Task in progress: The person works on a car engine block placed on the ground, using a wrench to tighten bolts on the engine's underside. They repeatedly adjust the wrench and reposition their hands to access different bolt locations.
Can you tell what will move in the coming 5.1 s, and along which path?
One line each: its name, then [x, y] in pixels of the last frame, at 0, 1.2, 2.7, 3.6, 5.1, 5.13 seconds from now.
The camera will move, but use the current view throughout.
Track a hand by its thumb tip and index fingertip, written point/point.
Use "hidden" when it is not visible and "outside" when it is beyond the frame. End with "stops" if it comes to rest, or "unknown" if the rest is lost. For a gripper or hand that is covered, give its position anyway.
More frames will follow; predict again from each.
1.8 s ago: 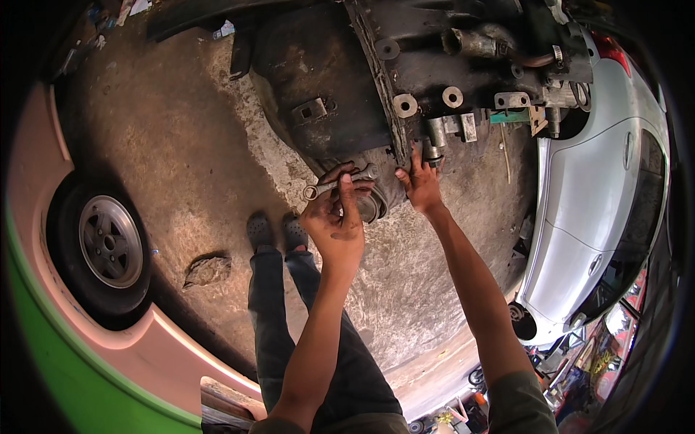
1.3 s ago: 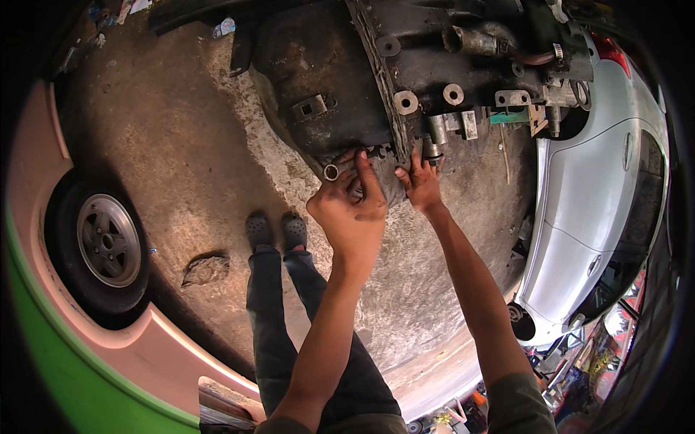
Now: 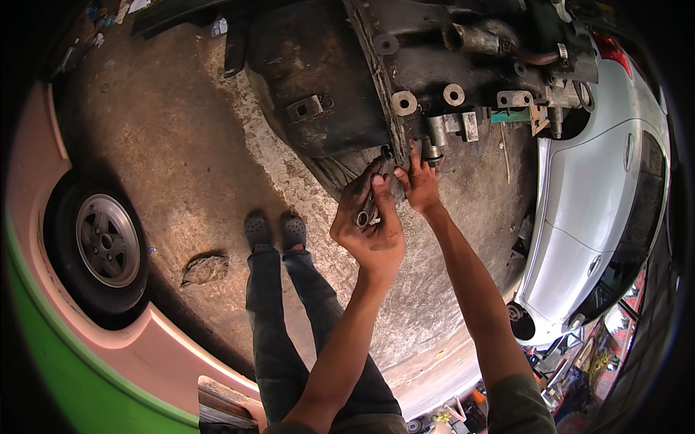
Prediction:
metal ring wrench: [375, 190] [386, 188] [386, 181] [373, 167] [350, 192] [356, 192]
left hand: [377, 181]/[377, 168] [390, 201]/[384, 166] [399, 193]/[390, 155] [382, 167]/[377, 153] [350, 209]/[347, 187] [354, 213]/[352, 187]

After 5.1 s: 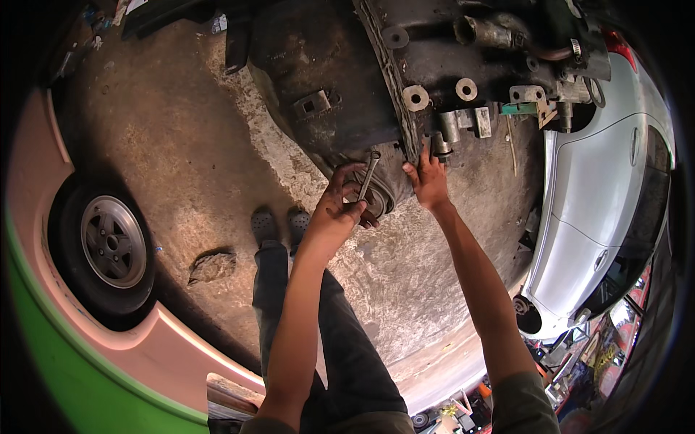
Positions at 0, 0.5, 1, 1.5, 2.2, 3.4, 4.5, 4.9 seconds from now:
metal ring wrench: [366, 182] [370, 169] [373, 151] [395, 152] [394, 156] [367, 143] [377, 142] [386, 162]
left hand: [364, 203]/[361, 176] [373, 186]/[377, 157] [374, 157]/[374, 149] [395, 207]/[387, 166] [395, 170]/[388, 167] [352, 130]/[354, 141] [371, 135]/[370, 146] [385, 173]/[380, 169]

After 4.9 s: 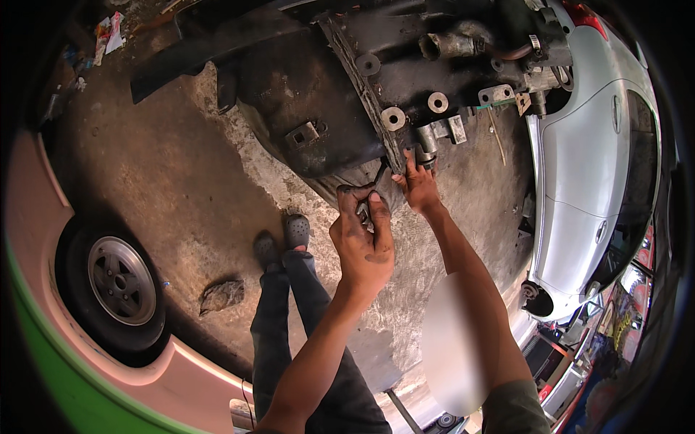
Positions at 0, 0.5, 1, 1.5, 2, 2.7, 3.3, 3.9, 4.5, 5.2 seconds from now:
metal ring wrench: [375, 184] [377, 191] [372, 189] [381, 183] [386, 194] [382, 182] [383, 168] [352, 190] [359, 176] [384, 187]
left hand: [375, 195]/[370, 191] [378, 208]/[374, 204] [370, 203]/[369, 200] [384, 201]/[380, 195] [390, 212]/[383, 203] [383, 186]/[381, 178] [403, 188]/[378, 170] [352, 202]/[350, 192] [361, 178]/[358, 175] [387, 201]/[381, 189]

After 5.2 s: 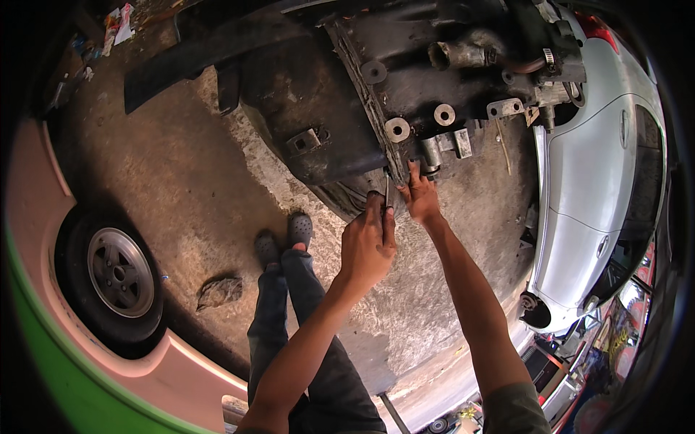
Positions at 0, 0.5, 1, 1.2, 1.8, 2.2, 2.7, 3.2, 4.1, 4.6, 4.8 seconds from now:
metal ring wrench: [387, 195] [383, 180] [370, 197] [359, 201] [356, 177] [360, 185] [363, 183] [379, 199] [384, 192] [386, 193] [381, 182]
left hand: [389, 210]/[383, 197] [385, 184]/[378, 183] [366, 211]/[358, 199] [353, 213]/[348, 209] [354, 182]/[349, 181] [360, 191]/[351, 187] [356, 187]/[358, 182] [381, 218]/[377, 194] [386, 198]/[384, 189] [387, 205]/[386, 195] [380, 190]/[379, 184]
right hand: [396, 184]/[405, 158] [396, 183]/[404, 158] [396, 182]/[406, 158] [394, 183]/[404, 158] [390, 184]/[401, 181] [391, 183]/[400, 156] [412, 177]/[418, 154] [469, 113]/[463, 64] [440, 152]/[474, 118] [420, 169]/[435, 148] [420, 164]/[430, 155]

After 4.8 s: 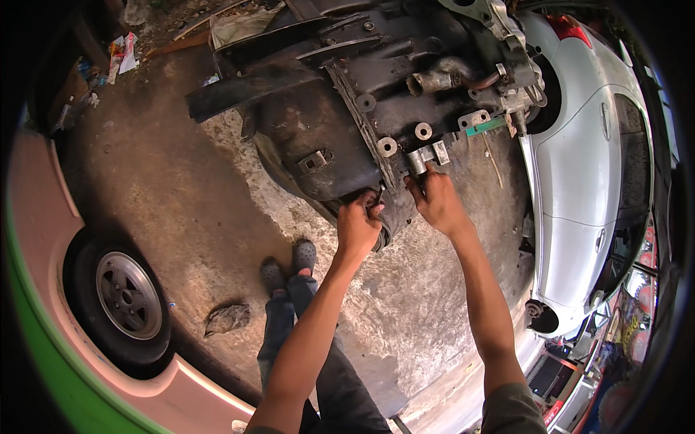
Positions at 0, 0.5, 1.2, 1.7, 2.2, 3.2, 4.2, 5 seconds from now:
metal ring wrench: [378, 200] [375, 197] [388, 205] [366, 217] [362, 206] [375, 199] [388, 206] [387, 206]
left hand: [377, 207]/[376, 202] [368, 206]/[372, 194] [392, 223]/[390, 203] [368, 223]/[366, 205] [361, 207]/[373, 199] [380, 200]/[384, 196] [388, 213]/[384, 194] [388, 210]/[394, 202]
right hand: [410, 180]/[419, 171] [404, 182]/[399, 184] [400, 185]/[401, 187] [404, 183]/[413, 183] [409, 183]/[421, 176] [408, 187]/[417, 174] [409, 188]/[418, 179] [411, 193]/[425, 179]

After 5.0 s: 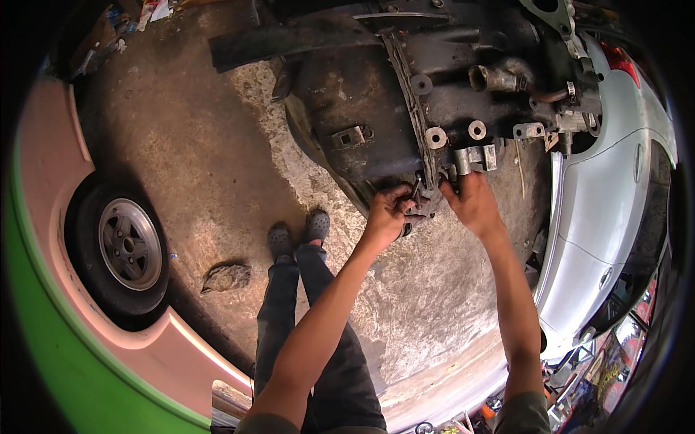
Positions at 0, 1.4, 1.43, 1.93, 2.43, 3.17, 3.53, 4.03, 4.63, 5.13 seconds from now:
metal ring wrench: [414, 195] [409, 199] [409, 199] [387, 200] [394, 187] [419, 192] [415, 192] [410, 190] [403, 194] [405, 175]
left hand: [414, 199]/[422, 193] [418, 202]/[425, 199] [419, 202]/[425, 198] [385, 211]/[388, 197] [401, 191]/[400, 190] [414, 219]/[417, 192] [413, 222]/[415, 189] [412, 227]/[409, 193] [405, 205]/[411, 186] [414, 201]/[407, 196]
right hand: [442, 187]/[458, 176] [416, 193]/[445, 189] [417, 192]/[446, 189] [433, 191]/[443, 176] [450, 196]/[443, 183] [445, 208]/[437, 201] stops

